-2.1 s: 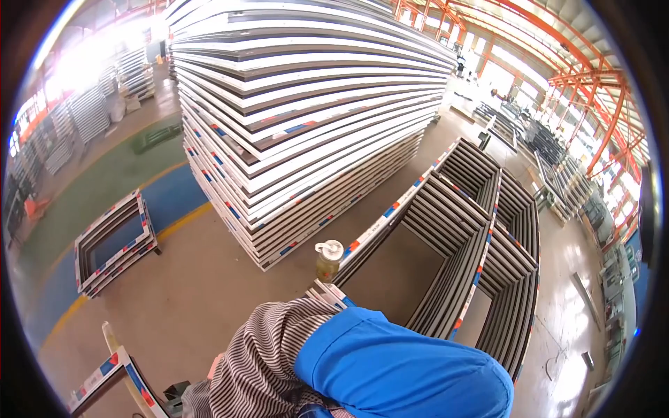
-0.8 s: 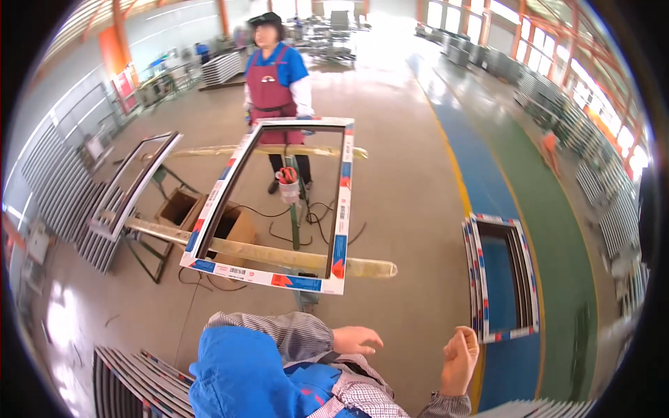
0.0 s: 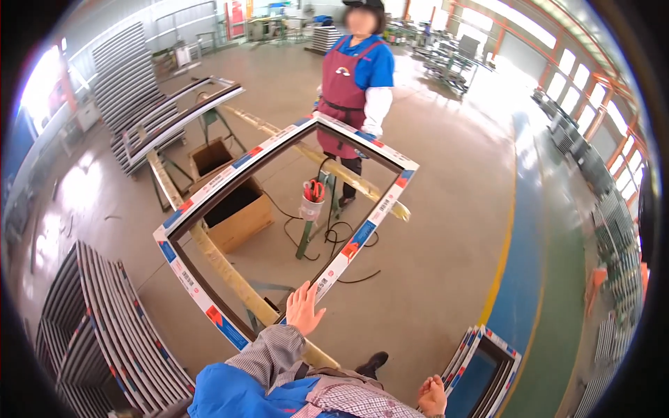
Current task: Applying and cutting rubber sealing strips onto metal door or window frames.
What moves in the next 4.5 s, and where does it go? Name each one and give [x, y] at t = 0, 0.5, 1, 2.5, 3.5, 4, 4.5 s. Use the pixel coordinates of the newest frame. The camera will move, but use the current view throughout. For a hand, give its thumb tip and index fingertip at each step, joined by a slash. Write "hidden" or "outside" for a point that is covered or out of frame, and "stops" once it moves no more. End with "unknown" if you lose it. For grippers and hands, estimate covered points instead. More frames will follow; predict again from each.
rectangular metal window frame with printed tape: [282, 214] [288, 217] [285, 199] [222, 172] [244, 205] [268, 211] [310, 202]
left hand: [322, 310]/[314, 286] [312, 304]/[302, 286] [288, 266]/[275, 248] [237, 201]/[228, 192] [265, 242]/[264, 248] [283, 273]/[281, 284] [311, 270]/[309, 275]
right hand: [436, 384]/[437, 378] [424, 257]/[419, 262] [411, 177]/[381, 177] [269, 187]/[272, 183] [310, 221]/[311, 214] [336, 230]/[344, 226] [375, 230]/[370, 220]

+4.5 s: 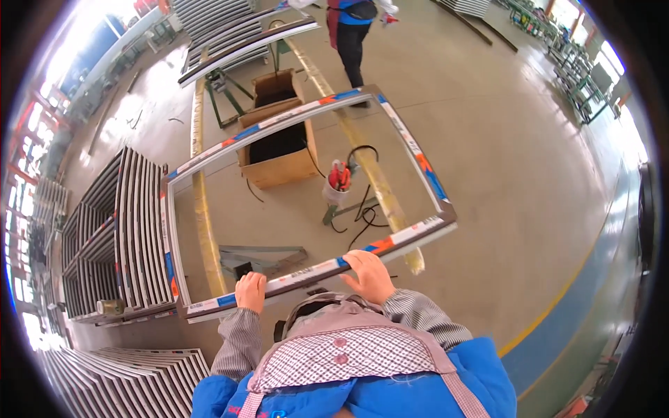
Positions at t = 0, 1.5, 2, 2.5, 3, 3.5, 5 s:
rectangular metal window frame with printed tape: [303, 199] [320, 188] stops
long black rubber sealing strip: [366, 204] [376, 123] [416, 50] [328, 149] [392, 182] [348, 180] [402, 188]
left hand: [265, 278]/[263, 279] [342, 69]/[347, 66] outside outside [349, 361]/[335, 377] [486, 249]/[480, 246] [479, 232]/[474, 226]
right hand: [348, 277]/[351, 261] [526, 214]/[523, 215] [440, 137]/[429, 102] [403, 36]/[396, 31] [443, 7]/outside [402, 79]/[397, 72] [458, 91]/[452, 86]

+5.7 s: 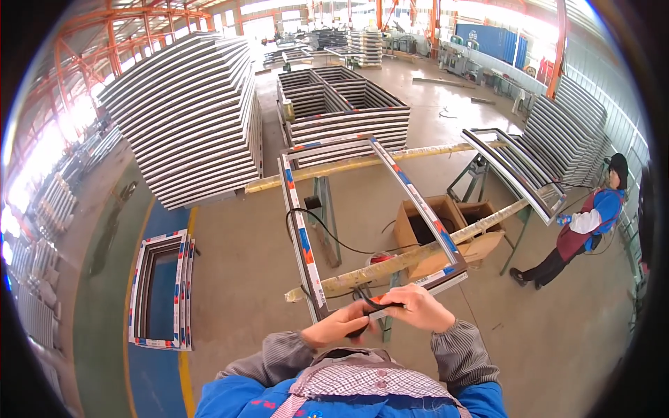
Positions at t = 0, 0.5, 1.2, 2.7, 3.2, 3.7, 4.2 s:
long black rubber sealing strip: [366, 303] [371, 317] [378, 315] [346, 331] [347, 332] [350, 333] [322, 228]
left hand: [366, 322]/[375, 314] [371, 309]/[378, 306] [365, 318]/[366, 314] [303, 345]/[303, 342] [305, 347]/[305, 344] [301, 345]/[303, 341] [304, 328]/[306, 317]
right hand: [391, 311]/[390, 303] [385, 315]/[383, 307] [424, 292]/[414, 290] [421, 297]/[417, 300] [413, 300]/[405, 303] [430, 297]/[422, 297] [429, 334]/[422, 335]

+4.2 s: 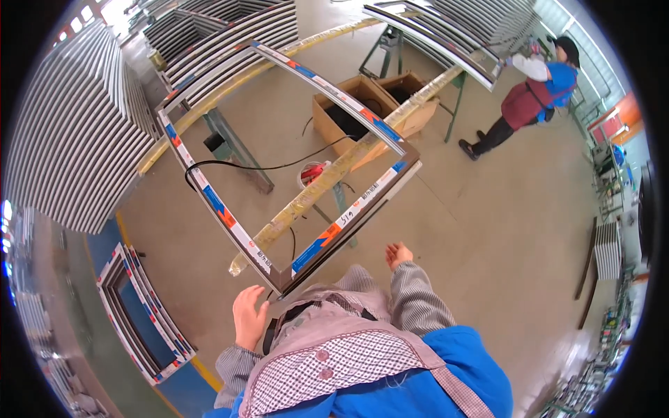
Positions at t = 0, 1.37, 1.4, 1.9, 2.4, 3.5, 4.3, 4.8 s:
red-handled scissors: [310, 176] hidden hidden [313, 178] [364, 177] [388, 222] [392, 240] [398, 231]
red seal roller tool: [317, 171] hidden hidden [315, 173] [344, 154] [377, 181] [385, 197] [394, 192]
left hand: [267, 305]/[263, 291] [252, 251]/[229, 254] [252, 251]/[229, 255] [249, 245]/[228, 251] [270, 233]/[263, 226] [366, 185]/[377, 197] [374, 217]/[376, 219] [380, 206]/[382, 206]
right hand: [400, 239]/[393, 241] [310, 193]/[316, 188] [310, 193]/[315, 188] [319, 180]/[321, 176] [370, 187]/[353, 176] [407, 197]/[388, 196] [407, 206]/[395, 208] [412, 202]/[402, 204]

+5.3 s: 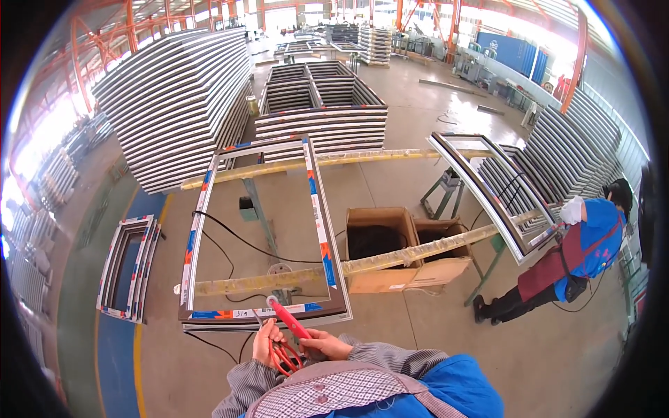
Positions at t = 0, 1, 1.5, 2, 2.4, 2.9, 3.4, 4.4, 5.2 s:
right hand: [302, 339]/[295, 335] [304, 328]/[299, 327] [303, 329]/[298, 329] [303, 330]/[297, 325] [303, 332]/[295, 325] [305, 331]/[299, 321] stops

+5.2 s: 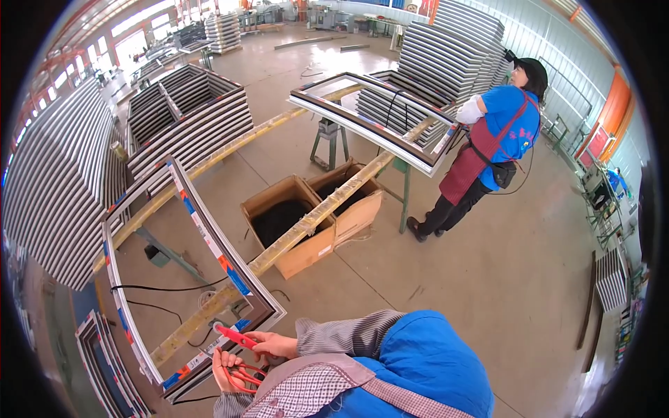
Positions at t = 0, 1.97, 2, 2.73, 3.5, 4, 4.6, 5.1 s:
red-handled scissors: [236, 375] [241, 370] [241, 370] [250, 371] [260, 372] [244, 356] [242, 369] [240, 379]
red seal roller tool: [238, 338] [253, 329] [252, 329] [264, 329] [278, 330] [410, 225] [479, 209] [256, 291]
left hand: [213, 350]/[219, 351] [220, 344]/[226, 345] [220, 343]/[226, 344] [234, 333]/[238, 348] [241, 339]/[246, 347] [221, 321]/[224, 318] unknown
right hand: [254, 350]/[244, 337] [265, 341]/[258, 324] [265, 341]/[258, 324] [274, 342]/[266, 326] [288, 341]/[281, 327] [389, 245]/[388, 228] [473, 216]/[466, 196] [281, 303]/[264, 276]

